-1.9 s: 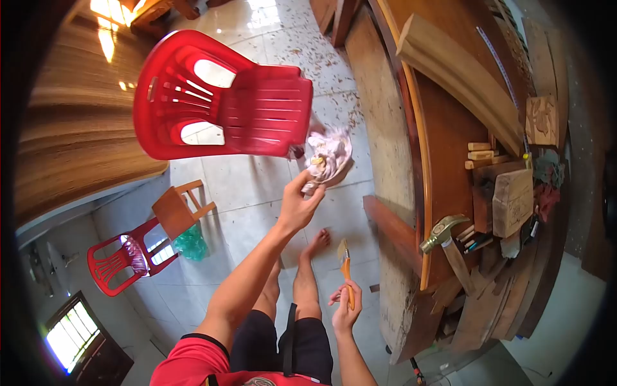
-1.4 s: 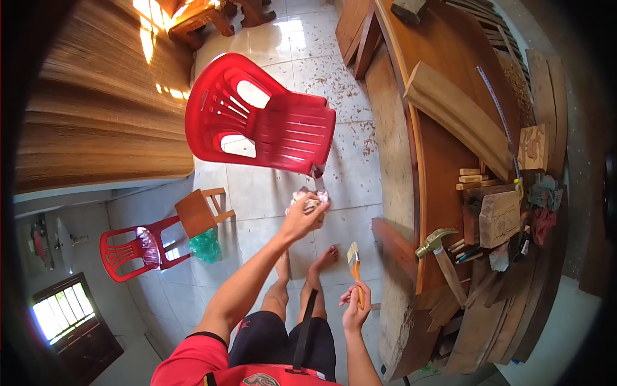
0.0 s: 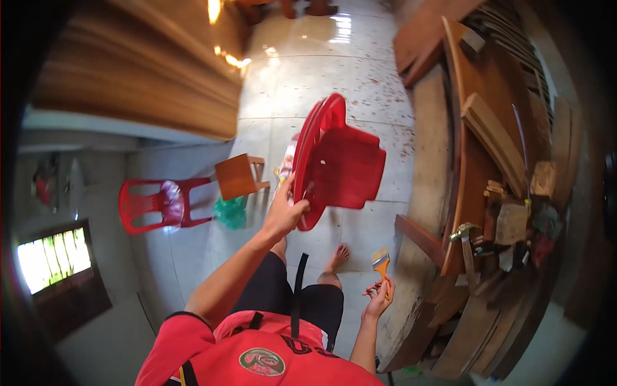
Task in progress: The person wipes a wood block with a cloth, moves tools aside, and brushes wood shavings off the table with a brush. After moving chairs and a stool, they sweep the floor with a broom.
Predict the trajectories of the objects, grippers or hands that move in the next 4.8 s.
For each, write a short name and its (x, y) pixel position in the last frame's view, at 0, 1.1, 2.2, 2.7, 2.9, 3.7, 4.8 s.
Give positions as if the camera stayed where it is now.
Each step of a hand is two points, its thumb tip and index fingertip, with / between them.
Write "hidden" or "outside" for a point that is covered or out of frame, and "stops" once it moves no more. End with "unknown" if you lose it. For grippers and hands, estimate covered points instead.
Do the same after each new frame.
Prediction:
pale pink cloth with yellow print: (286, 162) hidden hidden (228, 301) stops
orange-handled paintbrush: (383, 269) (326, 262) (283, 250) (273, 243) (276, 241) (286, 235) (214, 222)
stack of red plastic chairs: (333, 164) (225, 305) (220, 294) stops
small square wooden stool: (238, 177) (238, 177) (238, 177) (235, 180) (234, 203) (223, 243) (203, 263)
left hand: (304, 204)/(298, 176) (189, 334)/(186, 337) (223, 186)/(238, 193) (230, 185)/(233, 188) (236, 201)/(233, 208) (207, 251)/(213, 252) (201, 275)/(206, 272)
right hand: (386, 282)/(386, 275) (334, 267)/(332, 264) (289, 259)/(290, 256) (280, 251)/(281, 248) (282, 249)/(283, 246) (292, 237)/(292, 234) (213, 219)/(216, 219)

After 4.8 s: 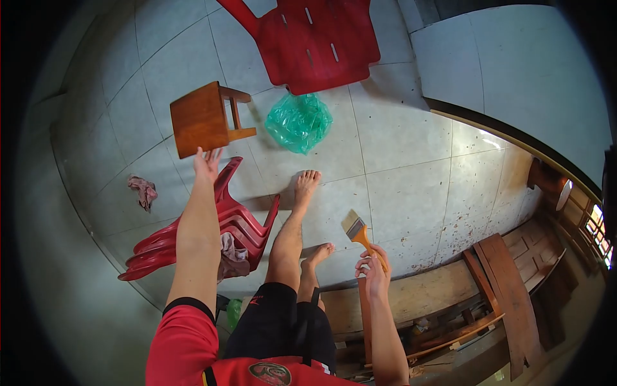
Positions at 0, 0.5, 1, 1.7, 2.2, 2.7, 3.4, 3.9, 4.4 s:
orange-handled paintbrush: (361, 235) (357, 233) (357, 239) (350, 62) (330, 61) hidden hidden hidden hidden
green plastic bag: (298, 122) (298, 122) (310, 131) (335, 56) (345, 64) (345, 64) (345, 64) hidden hidden
left hand: (196, 147)/(205, 144) (294, 149)/(291, 147) (299, 131)/(298, 129) (294, 27)/(292, 21) (286, 131)/(281, 127) (472, 239)/(462, 234) (546, 206)/(539, 211) (597, 198)/(595, 195) (580, 159)/(580, 153)
right hand: (374, 254)/(370, 246) (369, 249)/(365, 242) (371, 260)/(367, 251) (344, 98)/(347, 78) (381, 190)/(404, 169) (444, 309)/(440, 307) (560, 259)/(557, 255) (591, 214)/(589, 211) (599, 149)/(598, 145)

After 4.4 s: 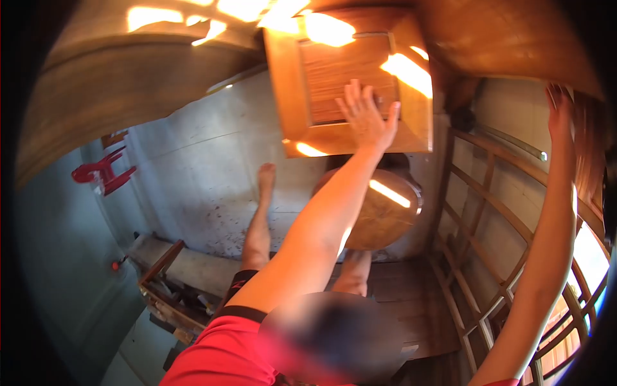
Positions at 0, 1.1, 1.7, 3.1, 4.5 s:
green-handled broom: hidden (557, 113) (560, 151) (494, 88) (490, 86)
left hand: (397, 105)/(368, 85) (405, 113)/(369, 86) (328, 140)/(321, 132) (396, 87)/(362, 66) (398, 88)/(361, 65)

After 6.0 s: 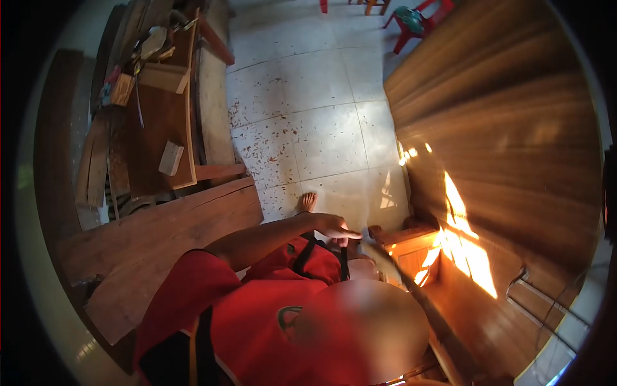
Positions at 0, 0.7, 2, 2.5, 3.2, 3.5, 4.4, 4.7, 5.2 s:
straw broom: (395, 275) (374, 68) outside outside outside outside outside outside outside
left hand: (361, 237)/(343, 248) (381, 63)/(382, 67) outside outside outside outside outside outside outside
right hand: (456, 308)/(482, 300) (431, 63)/(423, 58) outside outside outside outside outside outside outside

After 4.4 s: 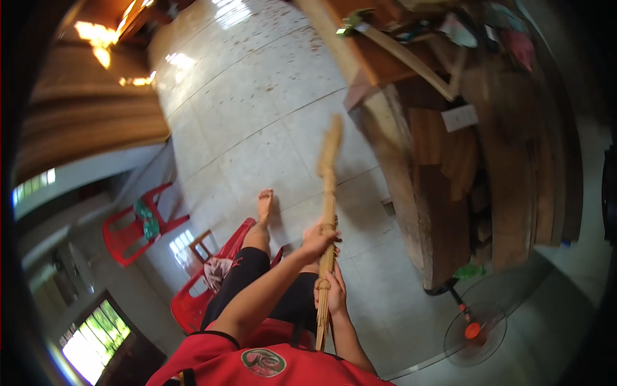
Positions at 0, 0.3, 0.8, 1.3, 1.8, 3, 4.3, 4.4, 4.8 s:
pale pink cloth with yellow print: (217, 272) (217, 272) (217, 272) (217, 272) (250, 308) (271, 323) (280, 321) (275, 323) (256, 326)
stack of red plastic chairs: (210, 285) (210, 285) (210, 285) (227, 296) (268, 322) (293, 335) (303, 331) (297, 333) (282, 330)
straw broom: (329, 212) (308, 223) (243, 189) (270, 236) (284, 284) (347, 334) (222, 308) (223, 299) (203, 222)
left hand: (339, 231)/(339, 219) (321, 214)/(319, 218) (264, 210)/(267, 211) (193, 325)/(186, 328) (255, 368)/(254, 371) (284, 376)/(288, 383) (291, 369)/(287, 379) (283, 370)/(279, 378) (256, 337)/(251, 339)
right hand: (329, 271)/(333, 255) (310, 240)/(301, 252) (272, 247)/(281, 230) (325, 248)/(320, 229) (305, 283)/(303, 273) (351, 334)/(354, 328) (224, 303)/(227, 304) (226, 295)/(229, 295) (203, 215)/(210, 209)

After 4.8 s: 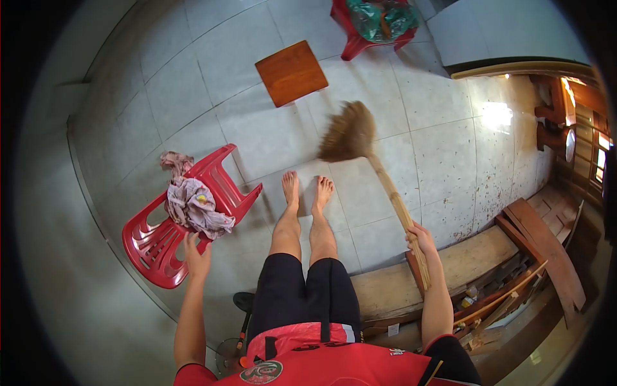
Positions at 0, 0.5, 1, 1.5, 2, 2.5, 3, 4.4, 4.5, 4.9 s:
orange-handled paintbrush: (385, 25) (385, 25) (385, 25) outside outside outside outside hidden hidden hidden
green plastic bag: (382, 19) (382, 19) (382, 19) outside outside outside stops
single red plastic chair: (367, 26) (367, 26) outside outside outside outside outside stops
straw broom: (385, 180) (408, 131) (432, 149) (403, 120) (352, 48) (447, 125) outside (452, 106) (462, 122) (500, 190)
left hand: (207, 246)/(195, 234) (247, 141)/(242, 127) outside outside (158, 10)/(155, 12) (157, 12)/(139, 14) (282, 62)/(275, 49) (435, 41)/(431, 39) (443, 55)/(439, 52) (495, 126)/(492, 122)
right hand: (410, 227)/(407, 220) (431, 200)/(421, 190) (437, 196)/(433, 195) (428, 207)/(417, 197) (368, 85)/(365, 82) (451, 161)/(446, 161) (402, 9)/(395, 12) (454, 138)/(449, 136) (462, 152)/(456, 153) (491, 210)/(485, 213)

